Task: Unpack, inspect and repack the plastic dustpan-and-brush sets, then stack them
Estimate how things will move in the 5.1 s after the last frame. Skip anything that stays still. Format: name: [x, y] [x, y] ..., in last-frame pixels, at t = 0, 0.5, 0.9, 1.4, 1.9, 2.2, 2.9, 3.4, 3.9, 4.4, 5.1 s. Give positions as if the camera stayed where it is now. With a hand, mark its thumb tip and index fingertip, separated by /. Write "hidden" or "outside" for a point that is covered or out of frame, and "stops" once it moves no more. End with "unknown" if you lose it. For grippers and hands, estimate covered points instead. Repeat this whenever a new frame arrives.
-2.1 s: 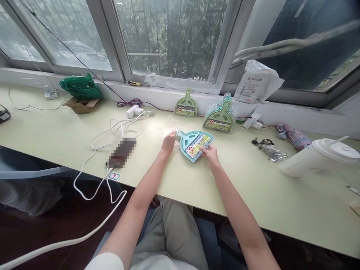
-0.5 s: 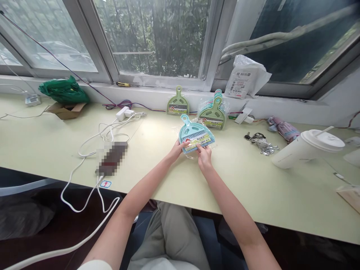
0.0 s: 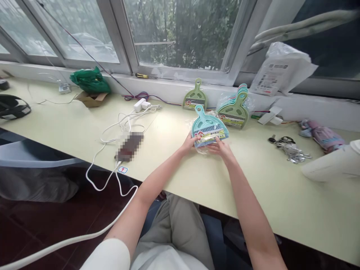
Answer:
blue dustpan and brush set: [208, 130] [202, 133] [206, 138] [214, 135] [229, 122] [230, 111] [232, 116] stops
clear plastic bag: [208, 130] [202, 132] [206, 136] [214, 133] [229, 120] [230, 110] [232, 115] stops
green dustpan: [196, 97] [196, 97] [196, 97] [196, 97] [196, 97] [196, 97] [196, 97] [193, 99] [187, 113] [201, 133] [207, 139]
green brush with grey bristles: [196, 97] [196, 97] [196, 97] [196, 97] [196, 97] [196, 97] [196, 97] [193, 99] [187, 113] [201, 132] [207, 138]
colorful label card: [195, 104] [195, 104] [195, 104] [195, 104] [195, 104] [195, 104] [195, 104] [193, 106] [188, 120] [204, 139] [211, 147]
clear plastic bag: [196, 96] [196, 96] [196, 96] [196, 96] [196, 96] [196, 96] [196, 96] [193, 97] [187, 112] [201, 131] [204, 137]
left hand: [201, 138]/[199, 131] [194, 136]/[197, 136] [199, 146]/[202, 141] [205, 145]/[193, 125] [212, 128]/[213, 124] [213, 120]/[211, 115] [214, 122]/[205, 112] [183, 100]/[178, 99] [181, 110]/[183, 114] [194, 133]/[192, 130] [190, 128]/[192, 131]
right hand: [214, 138]/[212, 140] [222, 139]/[219, 135] [223, 140]/[223, 136] [225, 140]/[230, 135] [241, 130]/[244, 126] [240, 121]/[249, 114] [238, 130]/[249, 121] [202, 150]/[200, 143] [205, 148]/[204, 139] [208, 144]/[204, 150] [214, 145]/[218, 142]

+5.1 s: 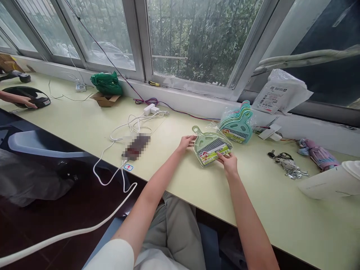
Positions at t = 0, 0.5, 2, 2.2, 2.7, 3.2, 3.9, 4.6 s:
green dustpan: [211, 146] [226, 145] [206, 145] [192, 143] [193, 149] [215, 169] [223, 163] [221, 158]
green brush with grey bristles: [211, 146] [226, 145] [236, 154] [231, 162] [230, 170] [216, 165] [223, 163] [222, 158]
colorful label card: [215, 154] [227, 153] [263, 170] stops
clear plastic bag: [208, 144] [163, 116] stops
left hand: [196, 135]/[197, 138] [179, 125]/[181, 127] [196, 138]/[199, 135] [182, 136]/[183, 136] [185, 139]/[184, 141] [210, 153]/[207, 155] [213, 155]/[213, 157] [208, 149]/[211, 151]
right hand: [217, 152]/[222, 150] [228, 154]/[232, 152] [241, 149]/[235, 154] [237, 154]/[237, 158] [230, 162]/[233, 162] [217, 155]/[219, 155] [220, 155]/[220, 154] [216, 153]/[217, 153]

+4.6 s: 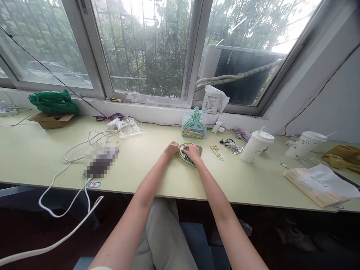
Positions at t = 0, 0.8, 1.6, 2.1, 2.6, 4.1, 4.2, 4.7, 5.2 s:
green dustpan: [189, 154] [176, 143] [177, 144] [180, 144] [183, 142] [179, 150] [178, 151] [179, 147] [183, 142]
green brush with grey bristles: [189, 153] [177, 143] [178, 144] [180, 143] [183, 141] [179, 149] [178, 150] [178, 147] [183, 142]
colorful label card: [218, 154] [221, 156] [193, 142] [184, 148] [185, 146] [183, 152] [182, 153] [182, 150] [185, 146]
clear plastic bag: [129, 128] [129, 128] [129, 128] [129, 128] [129, 128] [152, 138] [152, 139] [163, 134] [171, 130]
left hand: [177, 148]/[179, 150] [173, 141]/[171, 139] [175, 142]/[172, 142] [178, 147]/[175, 142] [180, 147]/[177, 141] [158, 146]/[157, 146] [157, 147]/[157, 148] [162, 142]/[164, 141] [159, 135]/[149, 131]
right hand: [184, 150]/[184, 150] [206, 149]/[212, 146] [193, 143]/[193, 140] [181, 149]/[183, 143] unknown

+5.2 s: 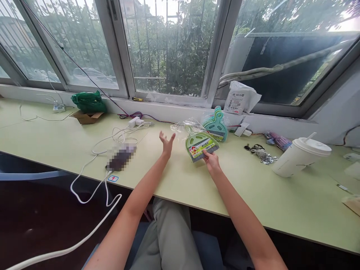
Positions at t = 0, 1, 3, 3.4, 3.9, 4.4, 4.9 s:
green dustpan: [200, 144] [203, 140] [197, 147] [204, 141] [215, 135] [214, 128] [213, 130]
green brush with grey bristles: [200, 143] [203, 139] [198, 146] [204, 141] [215, 135] [214, 128] [213, 130]
colorful label card: [202, 149] [206, 145] [197, 152] [203, 147] [213, 142] [213, 133] [212, 136]
clear plastic bag: [188, 130] [201, 137] [198, 145] [204, 140] [215, 133] [214, 127] [213, 129]
left hand: [175, 134]/[166, 130] [197, 148]/[201, 146] [192, 148]/[190, 143] [193, 150]/[183, 134] [203, 142]/[203, 139] [203, 136]/[201, 131] [197, 140]/[196, 134]
right hand: [203, 150]/[206, 149] [205, 147]/[208, 147] [205, 153]/[208, 147] [210, 149]/[214, 146] [224, 144]/[226, 142] [221, 138]/[230, 129] [229, 138]/[241, 135]

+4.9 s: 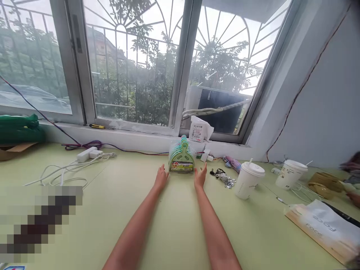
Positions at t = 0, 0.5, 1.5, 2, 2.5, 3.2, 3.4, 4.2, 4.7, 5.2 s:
green dustpan: [182, 160] [182, 160] [182, 160] [184, 162] [170, 177] [165, 172] [163, 171] [171, 176] [176, 173] [169, 178]
green brush with grey bristles: [182, 160] [182, 160] [182, 160] [184, 162] [170, 176] [164, 171] [163, 171] [170, 175] [176, 173] [169, 177]
colorful label card: [182, 167] [182, 167] [182, 167] [184, 170] [170, 185] [168, 179] [167, 179] [176, 183] [182, 179] [175, 186]
clear plastic bag: [182, 159] [182, 159] [182, 159] [183, 161] [168, 178] [163, 173] [161, 173] [167, 177] [142, 166] [103, 171]
left hand: [167, 172]/[166, 165] [156, 185]/[161, 182] [149, 180]/[152, 176] [154, 185]/[158, 178] [160, 174]/[163, 174] [159, 182]/[154, 173] [160, 181]/[154, 170] [160, 178]/[160, 175] [127, 172]/[130, 170] [163, 176]/[164, 178]
right hand: [197, 167]/[206, 163] [202, 185]/[201, 179] [194, 164]/[199, 160] [197, 170]/[197, 169] [185, 177]/[187, 176] [175, 182]/[175, 181] [175, 182]/[175, 181] [178, 181]/[179, 177] [183, 179]/[185, 177] [174, 184]/[176, 182]

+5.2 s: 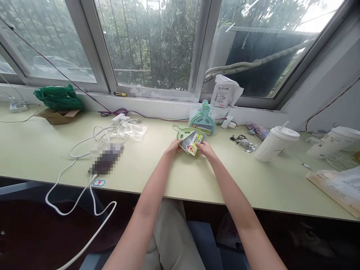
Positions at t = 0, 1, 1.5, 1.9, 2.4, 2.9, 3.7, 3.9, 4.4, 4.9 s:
green dustpan: [190, 139] [190, 146] [175, 134] [179, 147] [185, 148] [205, 157] [202, 149] [194, 141] [174, 137] [180, 139]
green brush with grey bristles: [190, 138] [191, 144] [196, 146] [206, 154] [212, 157] [207, 157] [201, 152] [194, 142] [175, 137] [182, 139]
colorful label card: [195, 145] [245, 158] [245, 158] [245, 158] [245, 158] [245, 158] [245, 158] [245, 158] [205, 144] [206, 140]
left hand: [184, 137]/[184, 138] [188, 136]/[191, 138] [166, 131]/[166, 126] [167, 138]/[164, 139] [174, 144]/[173, 147] [193, 151]/[194, 151] [198, 147]/[195, 139] [190, 142]/[186, 137] [170, 138]/[166, 136] [177, 138]/[172, 136]
right hand: [194, 143]/[196, 143] [197, 138]/[198, 141] [200, 134]/[201, 136] [207, 145]/[210, 148] [210, 147]/[212, 147] [200, 150]/[201, 150] [200, 140]/[200, 140] [227, 143]/[231, 139] [195, 146]/[194, 145] [203, 139]/[203, 139]

